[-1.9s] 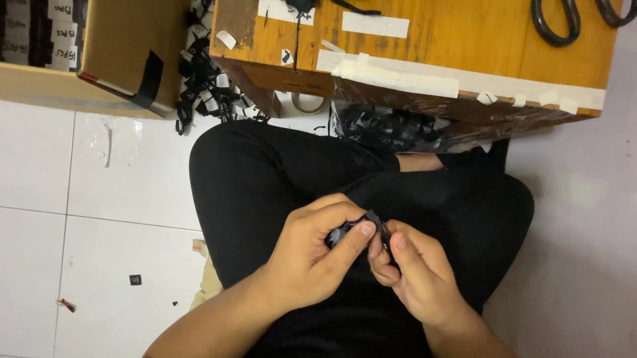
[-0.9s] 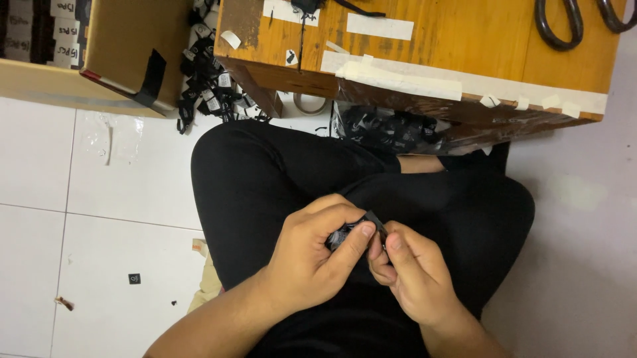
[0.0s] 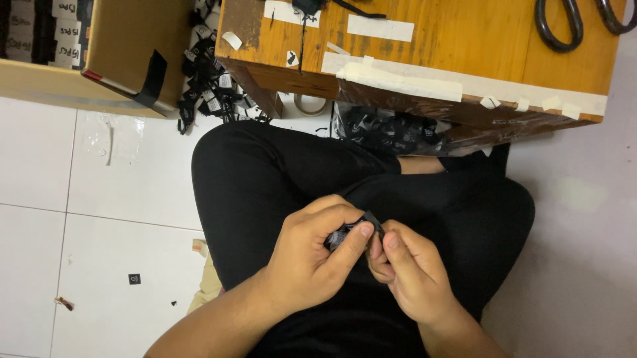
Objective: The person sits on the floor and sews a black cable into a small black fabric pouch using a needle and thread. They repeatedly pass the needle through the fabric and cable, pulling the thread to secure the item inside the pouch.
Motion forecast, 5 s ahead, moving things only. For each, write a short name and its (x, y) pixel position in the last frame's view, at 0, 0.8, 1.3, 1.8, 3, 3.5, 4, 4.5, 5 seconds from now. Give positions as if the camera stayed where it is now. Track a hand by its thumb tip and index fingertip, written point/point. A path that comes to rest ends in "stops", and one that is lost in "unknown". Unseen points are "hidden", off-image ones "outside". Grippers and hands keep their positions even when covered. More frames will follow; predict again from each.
left hand: (370, 229)/(374, 230) (369, 228)/(373, 228) (369, 229)/(373, 230) (370, 232)/(372, 233) (372, 236)/(374, 238) (371, 235)/(375, 237) (372, 238)/(377, 239) (372, 240)/(377, 247) (370, 241)/(376, 249)

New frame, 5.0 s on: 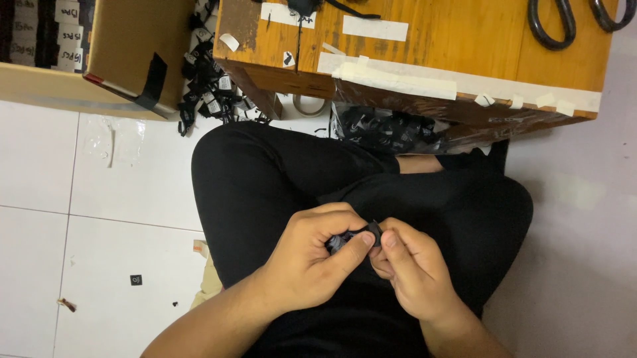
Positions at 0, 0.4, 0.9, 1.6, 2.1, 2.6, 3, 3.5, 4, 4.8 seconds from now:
black fabric label with white print: (354, 235) (354, 235) (364, 223) (372, 211) (372, 215) (375, 219) (374, 219) (357, 214) (364, 219) (363, 228)
small black thread snips: hidden hidden (402, 225) (404, 215) (412, 204) (419, 216) (424, 212) (390, 232) (429, 232) (419, 231)
left hand: (368, 240)/(373, 248) (367, 242)/(373, 249) (338, 233)/(372, 218) (359, 238)/(374, 203) (355, 238)/(368, 203) (361, 238)/(363, 210) (360, 229)/(364, 204) (354, 220)/(343, 182) (363, 234)/(355, 201) (364, 238)/(358, 221)
right hand: (387, 234)/(372, 256) (387, 235)/(372, 257) (393, 241)/(379, 214) (379, 224)/(377, 210) (398, 209)/(389, 210) (392, 226)/(386, 214) (405, 218)/(393, 217) (370, 243)/(369, 242) (393, 232)/(390, 215) (385, 254)/(385, 214)

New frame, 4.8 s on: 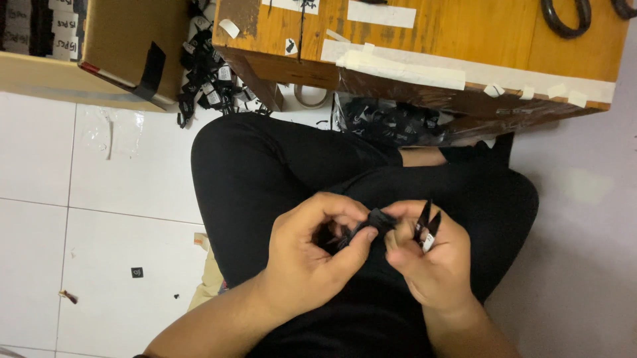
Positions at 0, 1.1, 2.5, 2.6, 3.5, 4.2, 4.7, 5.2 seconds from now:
black fabric label with white print: (368, 225) (367, 223) (357, 232) (357, 232) (357, 229) stops
small black thread snips: (426, 228) (439, 228) (399, 242) (399, 242) (395, 235) stops
left hand: (369, 235)/(363, 218) (378, 235)/(377, 227) (376, 240)/(382, 237) (378, 240)/(381, 237) (376, 235)/(378, 235) (378, 236)/(383, 232) stops
right hand: (390, 252)/(391, 210) (392, 232)/(394, 225) (390, 251)/(376, 244) (390, 250)/(376, 245) (392, 241)/(378, 250) (389, 244)/(376, 245) (390, 244)/(376, 242) (388, 242)/(377, 249)

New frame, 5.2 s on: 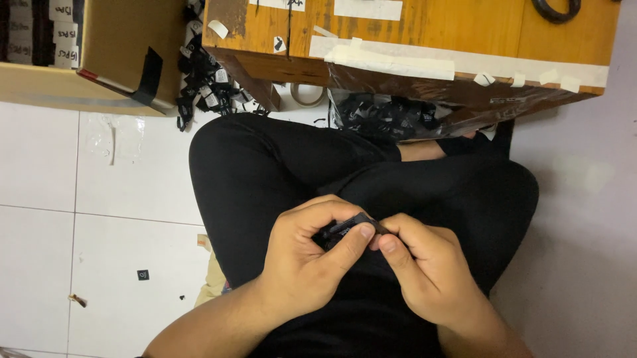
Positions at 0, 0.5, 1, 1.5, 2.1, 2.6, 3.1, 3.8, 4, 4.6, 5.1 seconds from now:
black fabric label with white print: (350, 226) (351, 228) (353, 230) (353, 229) (353, 230) (357, 212) (354, 215) (353, 226) (353, 229) (353, 223) (351, 221)
small black thread snips: (386, 232) (388, 232) (387, 233) (387, 231) (384, 230) (391, 208) (385, 217) (419, 222) (421, 227) (428, 217) (427, 228)
right hand: (380, 241)/(370, 248) (382, 244)/(372, 244) (380, 243)/(374, 250) (383, 240)/(371, 246) (380, 236)/(372, 250) (397, 214)/(381, 227) (388, 224)/(376, 239) (389, 236)/(378, 216) (380, 238)/(380, 221) (392, 227)/(390, 219) (398, 233)/(390, 226)

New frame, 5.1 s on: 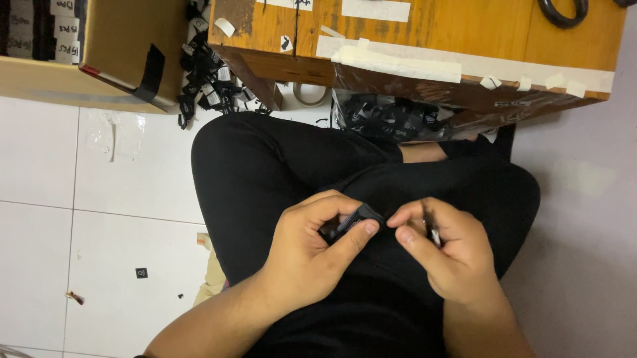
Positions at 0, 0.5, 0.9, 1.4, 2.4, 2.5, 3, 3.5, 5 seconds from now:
black fabric label with white print: (356, 219) (355, 222) (359, 231) (356, 234) (353, 233) (353, 233) (352, 232) (352, 231) (358, 222)
small black thread snips: (431, 227) (407, 234) (405, 243) (402, 247) (398, 246) (398, 246) (397, 245) (395, 241) (425, 216)
left hand: (371, 228)/(371, 225) (369, 234)/(374, 237) (377, 246)/(375, 249) (376, 249)/(373, 251) (370, 249)/(368, 255) (371, 250)/(369, 255) (369, 247)/(365, 255) (368, 247)/(363, 252) (369, 234)/(374, 236)
right hand: (402, 232)/(394, 225) (404, 239)/(383, 237) (392, 252)/(379, 242) (384, 261)/(380, 246) (383, 258)/(385, 258) (385, 259)/(386, 257) (381, 258)/(385, 258) (381, 248)/(383, 249) (389, 225)/(386, 216)

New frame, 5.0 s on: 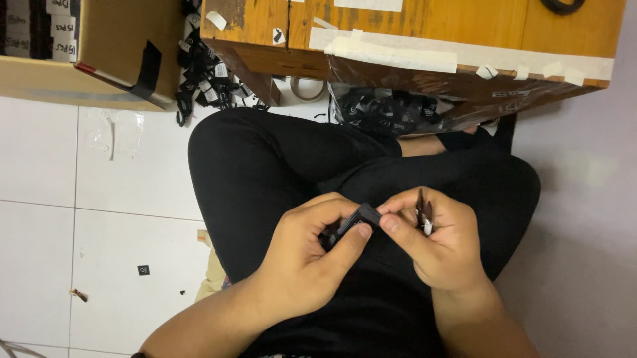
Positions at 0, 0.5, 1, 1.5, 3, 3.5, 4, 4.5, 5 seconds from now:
black fabric label with white print: (354, 220) (349, 214) (343, 215) (343, 216) (341, 216) stops
small black thread snips: (423, 213) (431, 215) (392, 219) (390, 220) (389, 220) (388, 220) (384, 222) stops
left hand: (365, 232)/(370, 235) (363, 227)/(366, 227) (363, 225)/(368, 218) (362, 225)/(372, 213) (359, 226)/(369, 224) (357, 227)/(362, 235) (355, 228)/(360, 229) stops
right hand: (386, 222)/(383, 214) (404, 210)/(396, 220) (382, 230)/(375, 218) (376, 231)/(374, 223) (372, 226)/(375, 215) (369, 224)/(376, 212) (369, 227)/(372, 218) (370, 230)/(372, 222) (370, 224)/(371, 220)

